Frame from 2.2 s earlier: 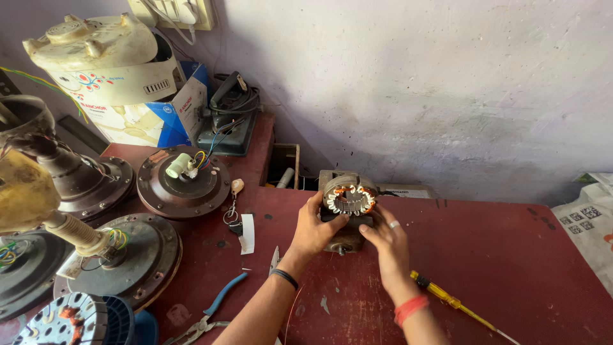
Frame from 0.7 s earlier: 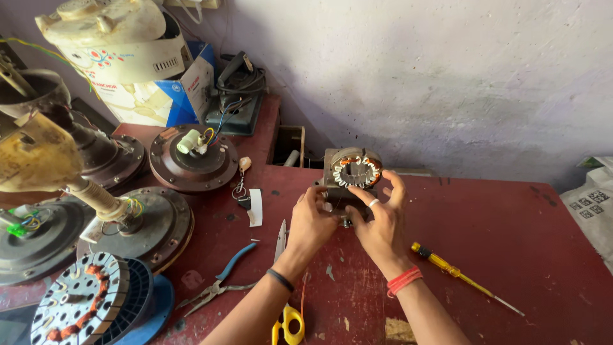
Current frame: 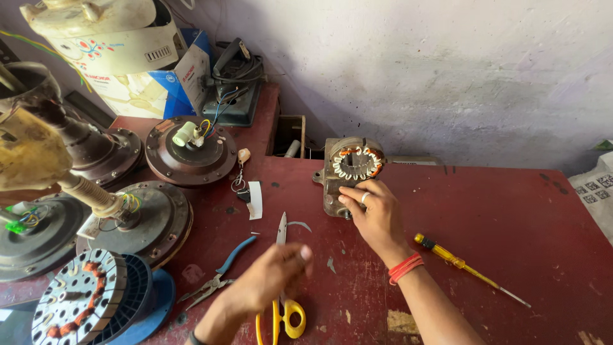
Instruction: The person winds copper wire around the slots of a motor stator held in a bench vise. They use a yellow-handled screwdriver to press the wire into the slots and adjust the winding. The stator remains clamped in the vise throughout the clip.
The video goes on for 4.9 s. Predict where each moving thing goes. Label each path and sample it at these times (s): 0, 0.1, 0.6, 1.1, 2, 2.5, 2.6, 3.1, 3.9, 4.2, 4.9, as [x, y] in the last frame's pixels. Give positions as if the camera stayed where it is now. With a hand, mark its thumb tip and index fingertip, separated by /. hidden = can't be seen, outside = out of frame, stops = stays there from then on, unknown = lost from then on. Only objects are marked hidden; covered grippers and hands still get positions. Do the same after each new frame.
thin copper wire: [317, 232] [321, 210] [319, 265] [318, 273] [327, 280] [323, 293] [321, 294] [326, 279] [330, 241] stops
left hand: [307, 250]/[304, 280] [300, 225]/[301, 249] [351, 185]/[347, 189] [342, 176]/[342, 192] [350, 170]/[348, 193] [340, 184]/[333, 184] [345, 185]/[334, 180] [347, 190]/[336, 178] [337, 140]/[345, 158] [336, 140]/[343, 153] [327, 165]/[342, 168]
right hand: [341, 198]/[341, 188] [342, 198]/[343, 190] [350, 188]/[353, 187] [359, 181]/[360, 177] [362, 180]/[364, 176] [359, 176]/[365, 173] [360, 175]/[366, 172] [353, 182]/[352, 182] [349, 180]/[352, 188] stops

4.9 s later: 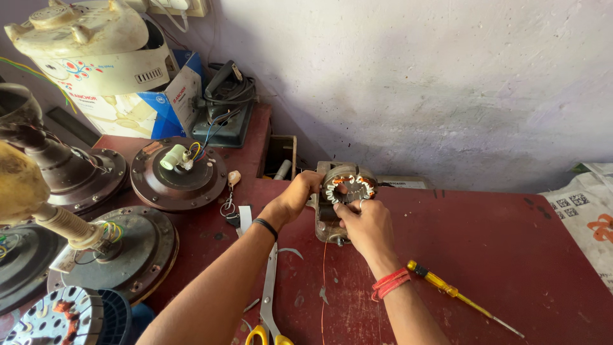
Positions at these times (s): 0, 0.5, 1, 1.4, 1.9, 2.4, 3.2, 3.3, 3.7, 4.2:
left hand: [319, 188]/[334, 191] [343, 207]/[346, 188] [348, 210]/[343, 189] [353, 207]/[345, 188] [354, 209]/[342, 182] [351, 209]/[350, 188] stops
right hand: [337, 206]/[342, 215] [336, 217]/[339, 217] [340, 221]/[342, 220] [346, 217]/[349, 214] [353, 217]/[359, 201] [351, 217]/[359, 201] [352, 218]/[361, 198] [351, 219]/[359, 198] [352, 216]/[357, 200] [327, 239]/[326, 236]

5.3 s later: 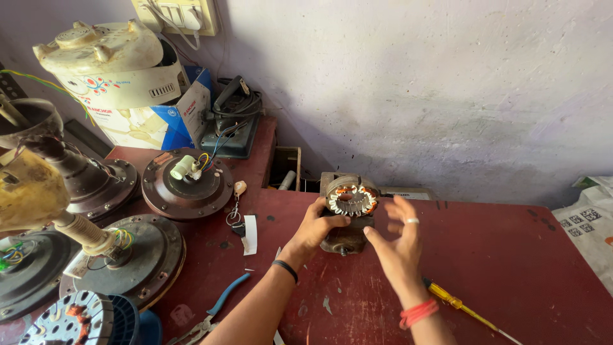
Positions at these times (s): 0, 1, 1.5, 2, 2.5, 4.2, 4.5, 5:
thin copper wire: [323, 280] [323, 280] [323, 280] [332, 269] [335, 256] hidden [338, 264] [332, 301]
left hand: [347, 220]/[344, 204] [345, 216]/[342, 205] [343, 218]/[343, 206] [336, 232]/[314, 222] [327, 257]/[333, 254] unknown
right hand: [366, 228]/[393, 198] [356, 217]/[362, 191] [354, 217]/[358, 193] [353, 217]/[356, 199] [352, 217]/[355, 202] [342, 236]/[343, 219] [344, 237]/[342, 229] [350, 232]/[347, 226]

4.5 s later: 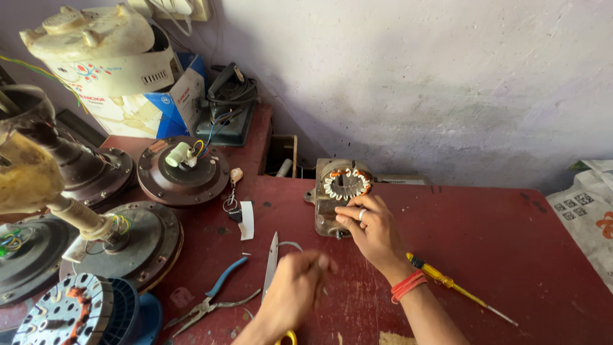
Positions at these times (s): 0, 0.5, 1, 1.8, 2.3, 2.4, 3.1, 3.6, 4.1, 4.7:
thin copper wire: [333, 244] [328, 279] [339, 231] [309, 281] [321, 290] [320, 286] [317, 277] [313, 278] [313, 273] [315, 272]
left hand: [324, 260]/[332, 279] [328, 207]/[338, 219] [325, 253]/[333, 260] [339, 201]/[347, 212] [321, 197]/[328, 170] [329, 199]/[336, 173] [337, 202]/[341, 175] [343, 199]/[343, 178] [346, 200]/[338, 178] [347, 201]/[338, 182]
right hand: [339, 218]/[337, 210] [345, 213]/[342, 208] [341, 212]/[340, 209] [338, 219]/[348, 218] [346, 200]/[349, 199] [346, 200]/[349, 198] [346, 203]/[346, 194] [346, 205]/[348, 197] [377, 192]/[380, 179] [352, 173]/[351, 177]

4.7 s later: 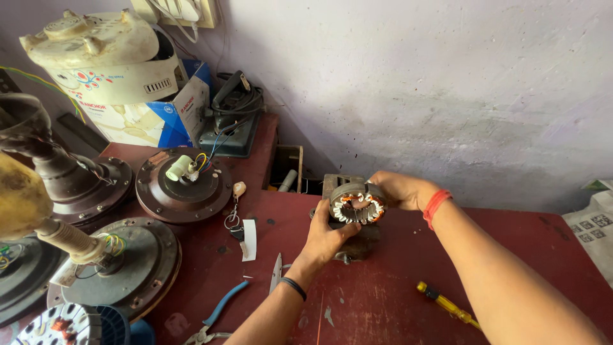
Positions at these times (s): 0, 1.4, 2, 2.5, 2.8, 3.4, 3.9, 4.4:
right hand: [363, 193]/[362, 198] [377, 192]/[367, 194] [364, 221]/[374, 203] [367, 225]/[377, 203] [367, 225]/[375, 203] [363, 225]/[371, 192] [362, 226]/[360, 189] [360, 225]/[352, 208]

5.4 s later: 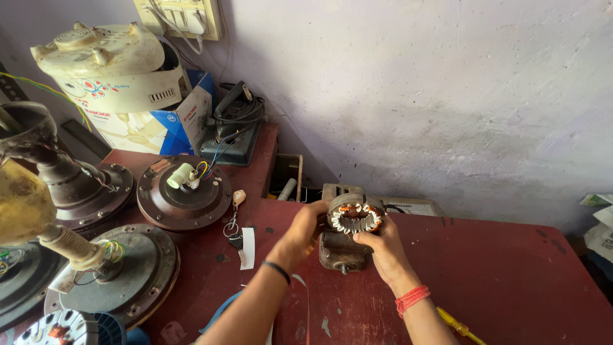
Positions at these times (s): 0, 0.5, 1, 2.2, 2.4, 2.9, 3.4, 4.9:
yellow-handled screwdriver: [463, 330] [463, 330] [463, 330] [463, 330] [463, 330] [418, 301] [389, 271] [401, 227]
thin copper wire: [308, 309] [309, 300] [310, 295] [310, 313] stops
left hand: [330, 214]/[345, 210] [345, 212]/[349, 213] [348, 210]/[350, 213] [329, 230]/[339, 208] [347, 238]/[347, 211] [350, 235]/[349, 215] [352, 236]/[349, 215] [354, 239]/[352, 219]
right hand: [356, 236]/[356, 212] [355, 236]/[353, 221] [355, 235]/[355, 221] [354, 239]/[361, 214] [371, 251]/[382, 234] [414, 298]/[413, 287] [401, 253]/[412, 232] [393, 228]/[399, 224]

